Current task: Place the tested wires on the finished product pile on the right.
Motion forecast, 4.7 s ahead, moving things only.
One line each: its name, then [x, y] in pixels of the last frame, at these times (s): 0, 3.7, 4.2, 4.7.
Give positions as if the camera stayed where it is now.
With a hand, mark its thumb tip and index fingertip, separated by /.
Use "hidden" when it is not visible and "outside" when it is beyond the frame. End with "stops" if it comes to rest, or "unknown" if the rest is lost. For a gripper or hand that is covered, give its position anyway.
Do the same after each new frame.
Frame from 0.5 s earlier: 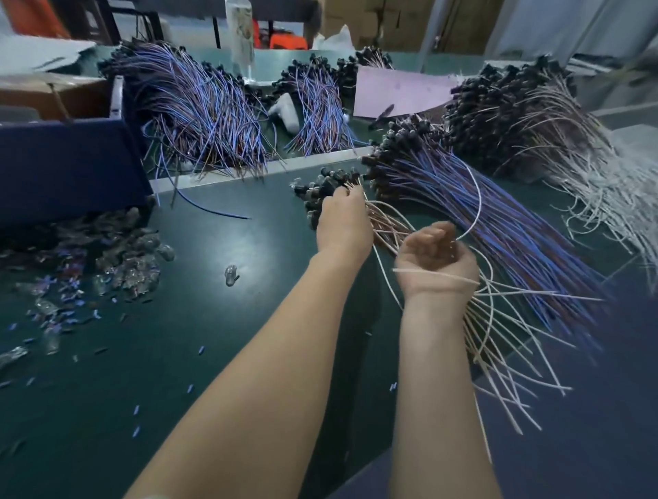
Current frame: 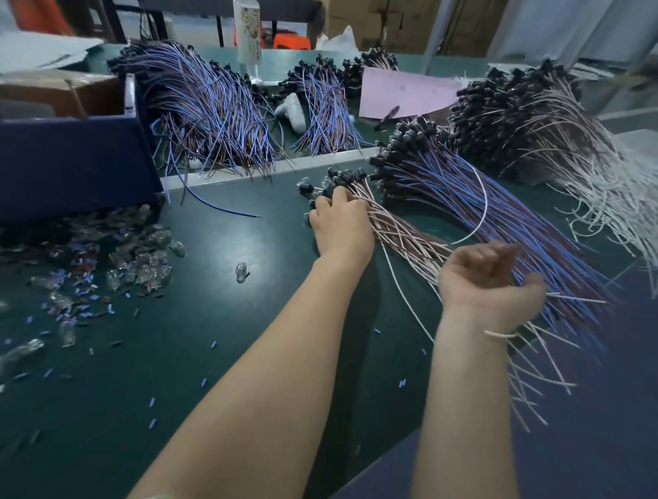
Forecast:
white and brown wire pair with black bulb socket: hidden [196, 206] [415, 202] [485, 227]
right hand: [533, 263]/[519, 245] [203, 190]/[191, 188] [387, 214]/[376, 236] [495, 217]/[454, 229]

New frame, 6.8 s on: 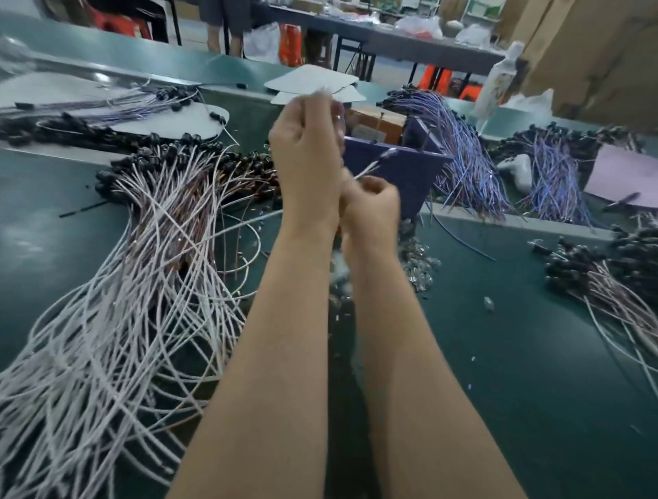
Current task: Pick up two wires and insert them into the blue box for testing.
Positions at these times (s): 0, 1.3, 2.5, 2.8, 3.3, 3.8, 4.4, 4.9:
white and brown wire pair with black bulb socket: [360, 175] [428, 223] [435, 206] [439, 218] [426, 221] [402, 230] [408, 237] [406, 240]
left hand: [329, 100]/[342, 118] [391, 207]/[415, 214] [408, 190]/[405, 186] [421, 196]/[431, 198] [410, 206]/[418, 210] [329, 195]/[347, 190] [366, 187]/[384, 192] [387, 187]/[402, 205]
right hand: [336, 178]/[348, 182] [468, 227]/[463, 237] [495, 225]/[486, 233] [475, 227]/[466, 235] [466, 204]/[457, 231] [431, 237]/[419, 243] [448, 194]/[446, 182] [434, 200]/[432, 181]

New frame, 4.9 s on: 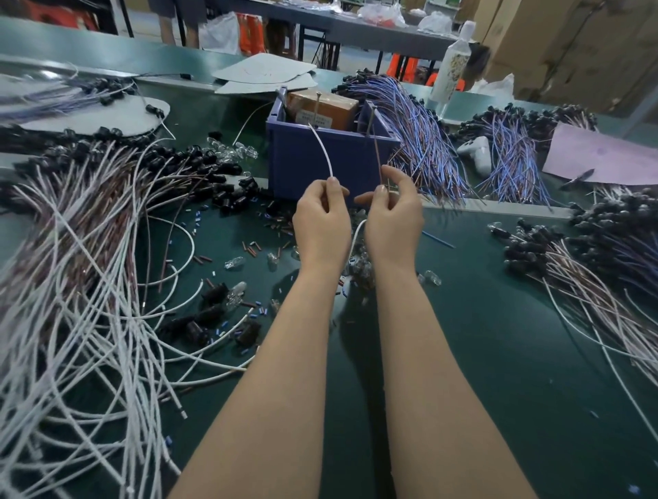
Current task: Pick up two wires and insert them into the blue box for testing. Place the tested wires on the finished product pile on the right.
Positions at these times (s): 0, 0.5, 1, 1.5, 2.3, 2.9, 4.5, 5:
white and brown wire pair with black bulb socket: [357, 233] [359, 230] [359, 231] [407, 258] outside outside hidden hidden
left hand: [330, 176]/[348, 195] [333, 175]/[350, 195] [340, 178]/[359, 192] [365, 100]/[394, 116] [606, 214]/[612, 229] [592, 261]/[565, 259] [193, 152]/[199, 132] unknown
right hand: [382, 187]/[380, 167] [380, 186]/[378, 164] [383, 184]/[376, 176] [461, 169]/[398, 201] outside outside [224, 228]/[223, 239] unknown

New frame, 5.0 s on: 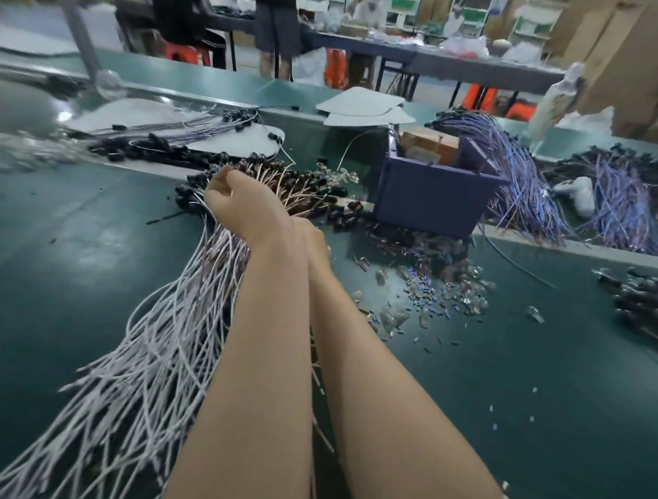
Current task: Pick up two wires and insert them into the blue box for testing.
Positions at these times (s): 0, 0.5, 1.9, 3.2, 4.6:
white and brown wire pair with black bulb socket: hidden [309, 204] [501, 264] [491, 245] [506, 251]

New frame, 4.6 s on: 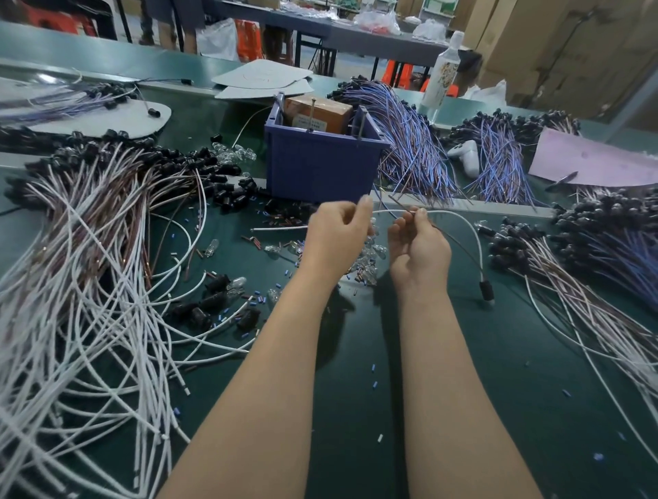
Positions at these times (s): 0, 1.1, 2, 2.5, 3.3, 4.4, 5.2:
white and brown wire pair with black bulb socket: [386, 212] [370, 241] [347, 231] [345, 232] stops
left hand: [367, 192]/[370, 235] [293, 191]/[310, 189] [311, 167]/[323, 173] [320, 166]/[330, 172] [321, 164]/[332, 168] [318, 165]/[327, 172] [325, 163]/[333, 169]
right hand: [416, 210]/[409, 210] [420, 209]/[416, 207] [379, 178]/[373, 158] [371, 177]/[361, 158] [367, 174]/[356, 155] [367, 177]/[358, 155] [367, 180]/[358, 156]

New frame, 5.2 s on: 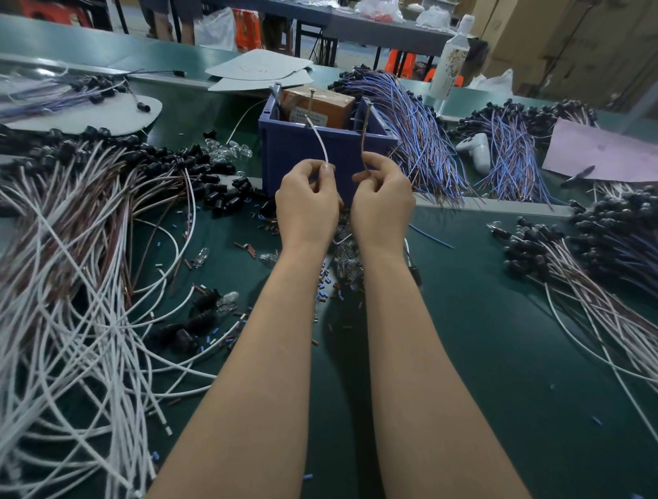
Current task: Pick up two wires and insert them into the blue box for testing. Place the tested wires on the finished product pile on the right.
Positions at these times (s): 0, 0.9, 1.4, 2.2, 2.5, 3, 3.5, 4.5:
white and brown wire pair with black bulb socket: [344, 239] [373, 218] [353, 232] [343, 229] [343, 228] [343, 231] [359, 247] [259, 250]
left hand: [325, 163]/[335, 168] [360, 208]/[365, 217] [322, 166]/[333, 177] [312, 162]/[325, 171] [315, 162]/[328, 170] [311, 163]/[317, 161] [383, 171]/[390, 170] [364, 205]/[356, 216]
right hand: [372, 180]/[362, 153] [399, 172]/[388, 177] [416, 175]/[412, 149] [378, 180]/[372, 155] [378, 178]/[371, 153] [384, 180]/[374, 161] [407, 241]/[402, 239] [368, 195]/[364, 213]

